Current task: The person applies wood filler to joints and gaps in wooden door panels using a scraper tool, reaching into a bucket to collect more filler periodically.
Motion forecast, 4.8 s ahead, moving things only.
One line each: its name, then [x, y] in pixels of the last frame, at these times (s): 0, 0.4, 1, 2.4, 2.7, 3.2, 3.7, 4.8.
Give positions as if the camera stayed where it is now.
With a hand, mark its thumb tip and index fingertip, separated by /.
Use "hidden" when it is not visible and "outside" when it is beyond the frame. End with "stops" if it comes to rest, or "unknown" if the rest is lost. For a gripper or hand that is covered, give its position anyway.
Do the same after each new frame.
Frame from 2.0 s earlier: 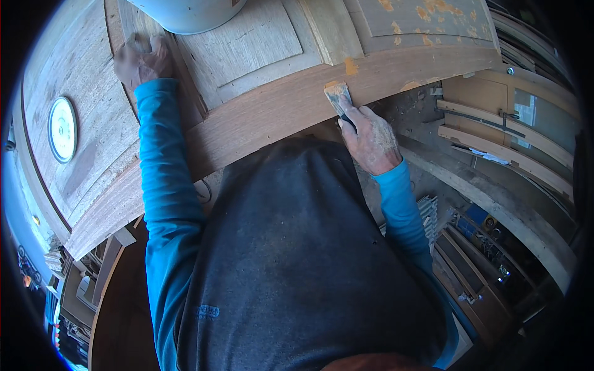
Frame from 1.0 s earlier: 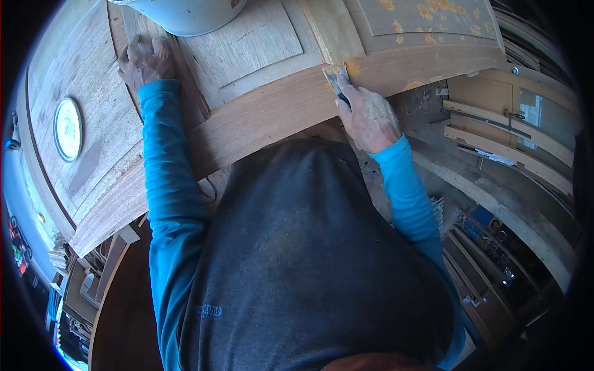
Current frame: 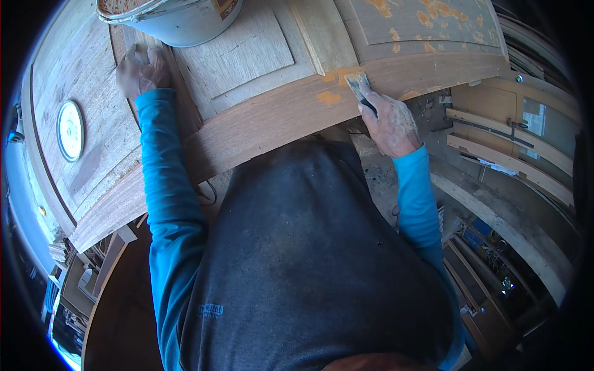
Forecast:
metal putty scraper: [361, 91] [348, 90] [368, 106] [355, 72] [335, 71] [325, 62] [324, 68] [320, 71]
left hand: [150, 49]/[135, 47] [149, 49]/[134, 48] [151, 47]/[136, 44] [151, 57]/[135, 56] [159, 62]/[142, 62] [171, 61]/[152, 62] [176, 59]/[156, 60] [157, 50]/[140, 49]
right hand: [363, 105]/[363, 85] [354, 110]/[353, 92] [362, 123]/[372, 97] [371, 77]/[357, 66] [365, 64]/[340, 59] [350, 41]/[328, 49] [343, 44]/[324, 50] [339, 56]/[334, 54]

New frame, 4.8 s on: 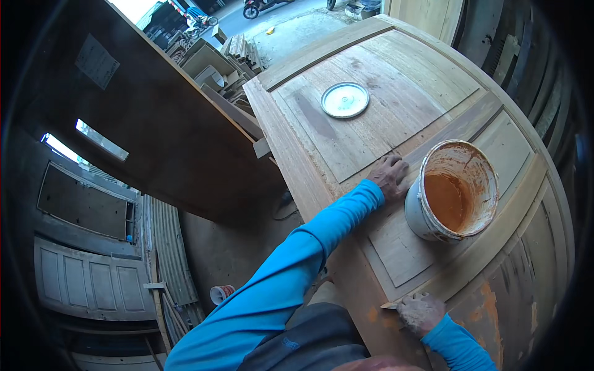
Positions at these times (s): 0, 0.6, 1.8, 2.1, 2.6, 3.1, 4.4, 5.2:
metal putty scraper: [393, 305] [414, 311] [395, 337] [406, 342] [398, 341] [389, 339] [358, 362] outside
left hand: [405, 181]/[406, 165] [386, 173]/[387, 162] [397, 164]/[395, 149] [397, 165]/[395, 150] [402, 172]/[403, 154] [402, 174]/[402, 156] [388, 147]/[389, 132] [383, 155]/[378, 140]
right hand: [405, 315]/[406, 311] [423, 324]/[423, 319] [392, 355]/[400, 342] [401, 356]/[405, 349] [397, 350]/[401, 348] [384, 349]/[383, 350] [351, 370]/[359, 366] outside

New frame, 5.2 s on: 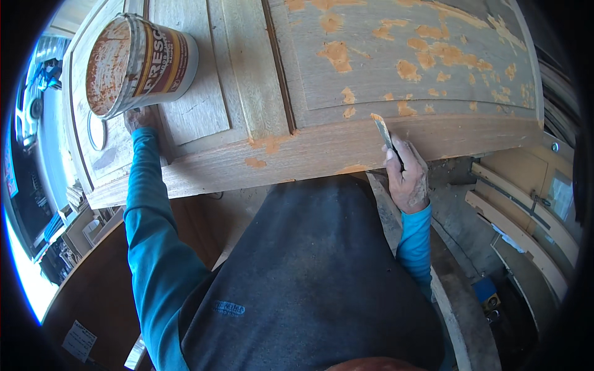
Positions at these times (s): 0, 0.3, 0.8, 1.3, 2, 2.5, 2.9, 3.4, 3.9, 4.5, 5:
metal putty scraper: [385, 135] [351, 107] [323, 96] [328, 80] [317, 91] [243, 114] [231, 112] [233, 108] [147, 133] [124, 151] [110, 163]
white bucket of orange wood filler: [139, 65] [139, 65] [139, 65] [139, 65] [139, 65] [139, 65] [159, 69] [117, 113] [112, 155] [108, 161] [97, 167]
left hand: [141, 100]/[133, 101] [145, 99]/[137, 100] [150, 109]/[147, 104] [151, 115]/[144, 112] [148, 95]/[142, 93] [127, 91]/[119, 83] [101, 80]/[95, 55] [82, 131]/[65, 115] [110, 184]/[79, 171] [119, 190]/[92, 182] [95, 188]/[74, 179]
right hand: [393, 152]/[392, 137] [362, 121]/[356, 104] [333, 105]/[324, 89] [339, 94]/[333, 81] [325, 102]/[320, 90] [249, 123]/[244, 108] [241, 132]/[237, 114] [241, 123]/[236, 102] [161, 155]/[149, 127] [162, 105]/[156, 93] [113, 175]/[123, 171]

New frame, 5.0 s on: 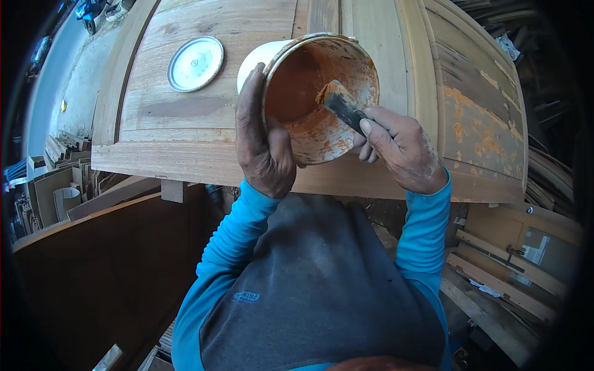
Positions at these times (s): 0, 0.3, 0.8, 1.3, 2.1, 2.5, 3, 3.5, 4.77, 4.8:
metal putty scraper: [345, 108] [428, 120] [394, 133] [385, 134] [374, 138] [375, 135] [363, 140] [356, 148] [398, 137] [401, 133]
white bucket of orange wood filler: [311, 96] [266, 79] [217, 86] stops
left hand: [268, 119]/[258, 73] [204, 95]/[190, 63] [185, 130]/[178, 121] [211, 140]/[207, 135] [212, 140]/[207, 135] [211, 138]/[206, 134] [213, 138]/[207, 133] [214, 139]/[207, 134] [211, 138]/[202, 131] [211, 137]/[202, 131]
right hand: [365, 124]/[355, 129] [439, 129]/[419, 121] [394, 144]/[396, 130] [384, 146]/[388, 134] [373, 147]/[377, 136] [376, 148]/[379, 135] [363, 158]/[367, 141] [356, 165]/[359, 144] [397, 151]/[401, 140] [398, 148]/[402, 136]

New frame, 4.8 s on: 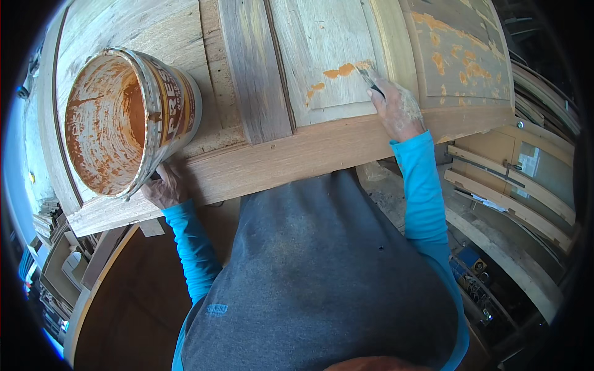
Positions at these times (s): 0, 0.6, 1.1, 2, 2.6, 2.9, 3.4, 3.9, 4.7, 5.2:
metal putty scraper: [370, 79] [366, 57] [357, 46] [379, 70] [374, 84] [386, 114] [412, 127] [426, 169] [387, 185] [331, 159]
left hand: [158, 158]/[147, 154] [160, 158]/[151, 156] [162, 159]/[155, 154] [159, 157]/[148, 153] [152, 154]/[142, 150] [151, 155]/[141, 152] [214, 171]/[193, 156] [372, 216]/[381, 197] [329, 190]/[331, 176] [166, 172]/[156, 163]
right hand: [371, 98]/[372, 81] [372, 71]/[370, 57] [364, 65]/[361, 48] [382, 82]/[383, 67] [379, 98]/[378, 83] [387, 131]/[388, 110] [409, 143]/[413, 124] [421, 182]/[428, 166] [385, 199]/[386, 182] [331, 177]/[339, 158]

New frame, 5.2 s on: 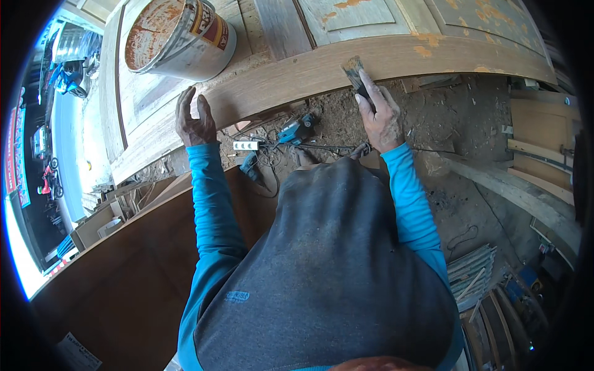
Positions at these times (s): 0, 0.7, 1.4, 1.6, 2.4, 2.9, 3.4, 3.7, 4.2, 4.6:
metal putty scraper: [357, 79] [384, 100] [321, 67] [315, 69] [314, 74] [327, 100] [307, 34] [272, 46] [234, 63] [214, 33]
white bucket of orange wood filler: [181, 39] [181, 39] [181, 39] [181, 39] [181, 39] [181, 39] [197, 44] [208, 53] [208, 55] [189, 56]
left hand: [202, 97]/[194, 88] [202, 107]/[197, 101] [203, 106]/[198, 101] [205, 107]/[199, 101] [205, 106]/[198, 101] [139, 89]/[143, 76] [140, 73]/[127, 49] [184, 99]/[151, 70] [188, 101]/[155, 77] [143, 99]/[126, 85]
right hand: [363, 102]/[365, 75] [387, 112]/[381, 117] [330, 80]/[331, 71] [323, 85]/[321, 69] [326, 90]/[321, 70] [336, 120]/[336, 96] [317, 72]/[311, 38] [245, 44]/[238, 33] [244, 82]/[239, 67] [223, 45]/[230, 49]

